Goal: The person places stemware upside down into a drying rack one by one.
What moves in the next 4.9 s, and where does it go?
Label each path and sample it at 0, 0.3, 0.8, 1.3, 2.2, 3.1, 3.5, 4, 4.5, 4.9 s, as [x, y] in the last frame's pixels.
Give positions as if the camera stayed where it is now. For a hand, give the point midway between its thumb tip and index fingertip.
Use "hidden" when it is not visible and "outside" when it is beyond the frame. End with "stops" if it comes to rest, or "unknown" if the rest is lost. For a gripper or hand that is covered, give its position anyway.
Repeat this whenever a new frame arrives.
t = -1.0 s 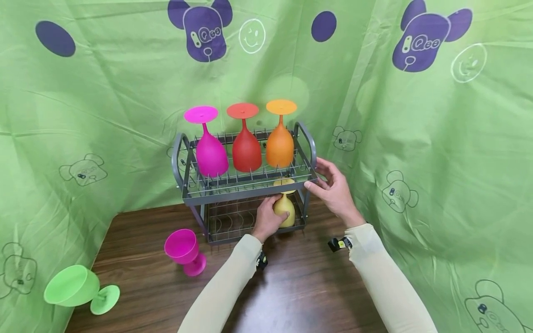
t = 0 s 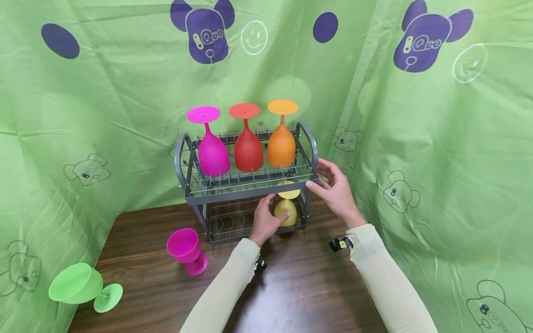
magenta plastic wine glass: [187, 252] [187, 252] [187, 252] [187, 252] [187, 252] [185, 250] [186, 251] [189, 259] [205, 260] [226, 267]
left hand: [282, 204] [271, 206] [255, 217] [243, 224] [179, 256] [177, 253] [177, 252] [181, 257] [202, 259] [228, 267]
right hand: [312, 171] [313, 171] [312, 172] [314, 174] [318, 197] [301, 222] [294, 229] [288, 231] [275, 238] [260, 251]

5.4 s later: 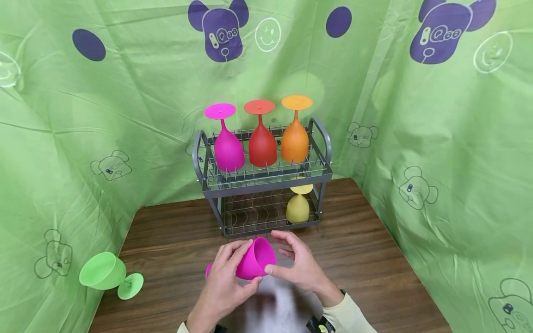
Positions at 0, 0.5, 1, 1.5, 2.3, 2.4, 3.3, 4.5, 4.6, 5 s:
magenta plastic wine glass: [250, 262] [255, 265] [254, 264] [254, 256] [256, 244] [255, 244] [250, 248] [245, 244] [246, 243] [250, 236]
left hand: [255, 263] [261, 267] [262, 267] [256, 258] [235, 255] [236, 254] [247, 251] [244, 248] [244, 247] [246, 238]
right hand: [267, 251] [265, 257] [265, 258] [270, 254] [277, 246] [277, 247] [273, 251] [285, 239] [290, 234] [311, 213]

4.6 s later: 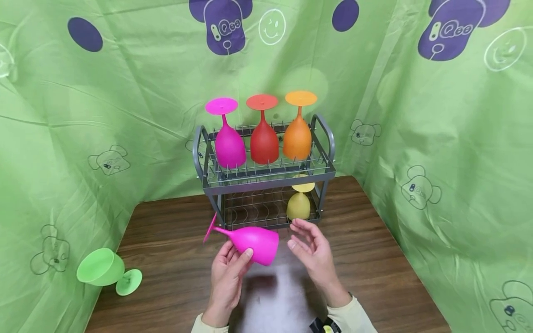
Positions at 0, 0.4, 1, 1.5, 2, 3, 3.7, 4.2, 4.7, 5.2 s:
magenta plastic wine glass: [247, 241] [251, 234] [257, 223] [262, 208] [267, 202] [274, 206] stops
left hand: [245, 246] [246, 237] [253, 225] [260, 210] [265, 202] [270, 208] [270, 209] [258, 216] [242, 224] [198, 242]
right hand: [291, 234] [313, 212] [334, 177] [333, 164] stops

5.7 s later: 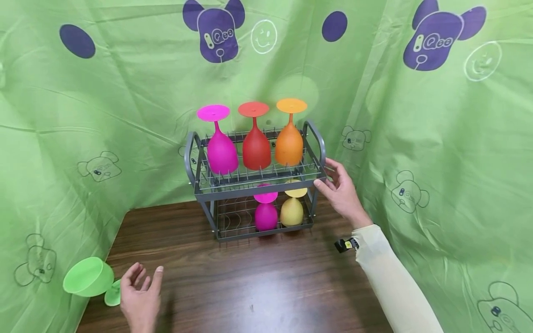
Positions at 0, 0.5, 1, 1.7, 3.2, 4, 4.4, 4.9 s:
green plastic wine glass: [97, 280] [97, 280] [95, 279] [95, 278] [110, 266] [147, 257] [176, 255] [210, 251]
left hand: [145, 268] [102, 288] [84, 292] [83, 285] [103, 269] [140, 257] [170, 256] [206, 252]
right hand: [320, 170] [320, 170] [320, 170] [320, 171] [320, 171] [323, 174] [326, 186] [310, 208]

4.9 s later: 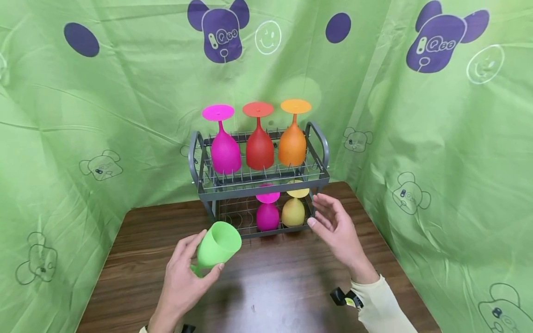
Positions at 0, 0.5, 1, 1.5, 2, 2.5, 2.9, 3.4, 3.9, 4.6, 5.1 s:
green plastic wine glass: [214, 251] [233, 255] [249, 266] [253, 272] [256, 264] [261, 255] [259, 250] [252, 254] [251, 255] [236, 243] [236, 231]
left hand: [209, 252] [233, 258] [251, 270] [256, 276] [255, 267] [243, 263] [245, 265] [246, 256] [247, 258] [233, 246] [233, 232]
right hand: [313, 208] [286, 233] [266, 255] [264, 264] [270, 258] [279, 251] [281, 248] [276, 252] [275, 254] [301, 223] [331, 185]

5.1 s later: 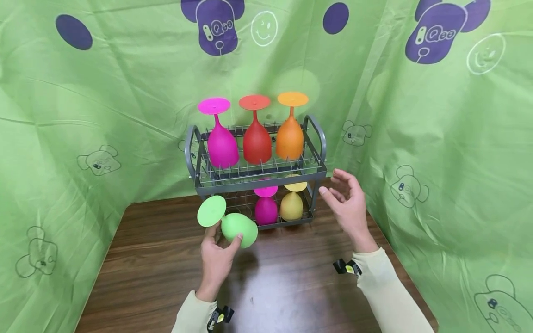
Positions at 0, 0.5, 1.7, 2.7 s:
green plastic wine glass: [233, 226] [237, 220] [236, 207] [236, 207]
left hand: [230, 227] [235, 223] [233, 208] [232, 207]
right hand: [328, 179] [324, 165] stops

